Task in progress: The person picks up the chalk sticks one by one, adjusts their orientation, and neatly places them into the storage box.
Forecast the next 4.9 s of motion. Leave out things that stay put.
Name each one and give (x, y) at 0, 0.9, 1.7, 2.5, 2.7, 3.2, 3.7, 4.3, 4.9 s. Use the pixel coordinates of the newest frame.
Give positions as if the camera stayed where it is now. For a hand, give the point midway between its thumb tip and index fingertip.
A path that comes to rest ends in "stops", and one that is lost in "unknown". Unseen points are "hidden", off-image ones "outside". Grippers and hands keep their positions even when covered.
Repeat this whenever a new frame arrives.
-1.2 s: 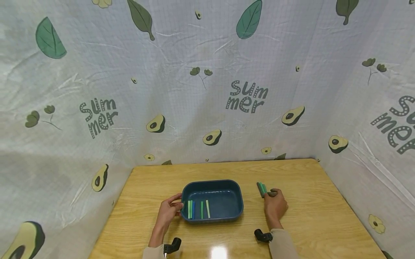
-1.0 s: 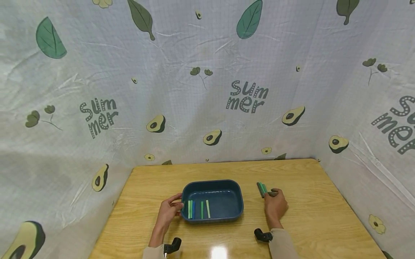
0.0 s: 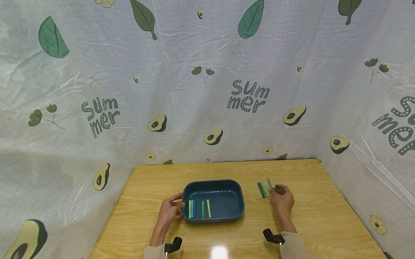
teal green chalk stick: (270, 186) (268, 183) (254, 182) (236, 185) (231, 186) (221, 192) (217, 200) (216, 204) (211, 208)
right hand: (271, 187) (266, 184) (253, 180) (235, 182) (230, 182) (220, 190) (215, 197) stops

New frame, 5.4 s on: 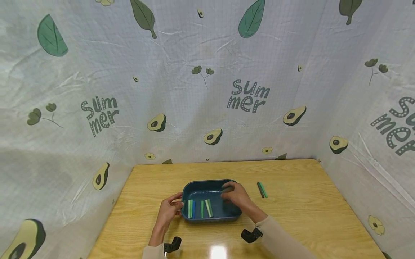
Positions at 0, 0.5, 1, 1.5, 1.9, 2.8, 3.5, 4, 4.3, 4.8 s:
right hand: (218, 192) (230, 186) (245, 181) (258, 180) (262, 182) (267, 187) (265, 189) (264, 190) stops

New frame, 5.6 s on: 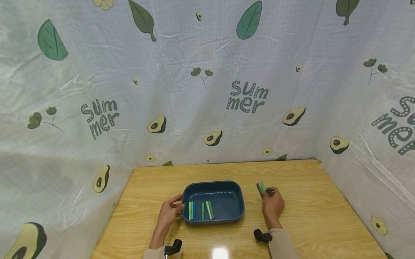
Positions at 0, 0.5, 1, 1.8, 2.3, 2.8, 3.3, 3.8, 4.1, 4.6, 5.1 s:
bright green chalk stick: (264, 189) (266, 187) (266, 186) (265, 183) (260, 182) (251, 183) (243, 185) (234, 188) (230, 191) (223, 193) (217, 201)
right hand: (264, 190) (265, 188) (266, 187) (264, 184) (259, 181) (251, 182) (242, 183) (233, 186) (229, 189) (221, 191) (215, 200)

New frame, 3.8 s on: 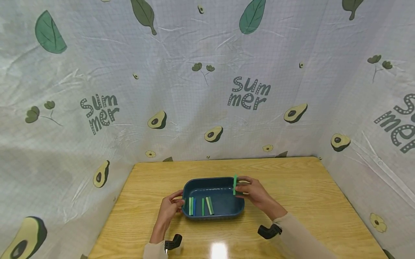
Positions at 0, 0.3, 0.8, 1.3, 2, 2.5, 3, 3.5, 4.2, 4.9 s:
bright green chalk stick: (235, 185) (230, 187) (223, 190) (218, 197) (217, 202) (214, 205) stops
right hand: (233, 183) (229, 186) (222, 188) (215, 196) (215, 200) (216, 196) (222, 188) (234, 182) (254, 178) (262, 181)

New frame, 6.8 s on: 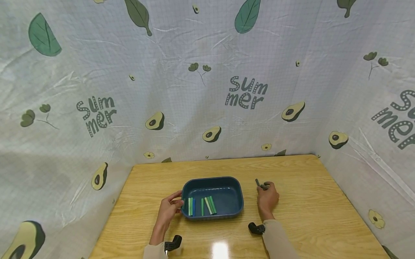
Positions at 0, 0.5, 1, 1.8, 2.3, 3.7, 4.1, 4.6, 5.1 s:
dark green chalk stick: (259, 186) (259, 185) (264, 185) (262, 185) (256, 184) (237, 184) (234, 185) (224, 186) (216, 191)
right hand: (259, 185) (260, 185) (263, 184) (261, 183) (257, 180) (236, 180) (233, 181) (223, 183) (215, 188)

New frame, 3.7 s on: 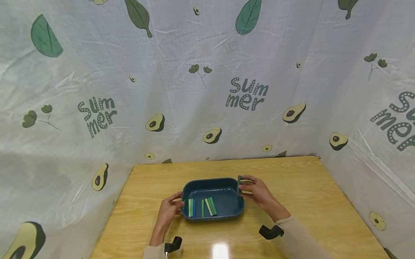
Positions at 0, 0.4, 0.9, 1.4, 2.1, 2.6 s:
dark green chalk stick: (239, 186) (236, 186) (226, 188) (219, 193) (217, 199) (217, 203)
right hand: (237, 181) (234, 182) (225, 184) (216, 189) (215, 195) (215, 198)

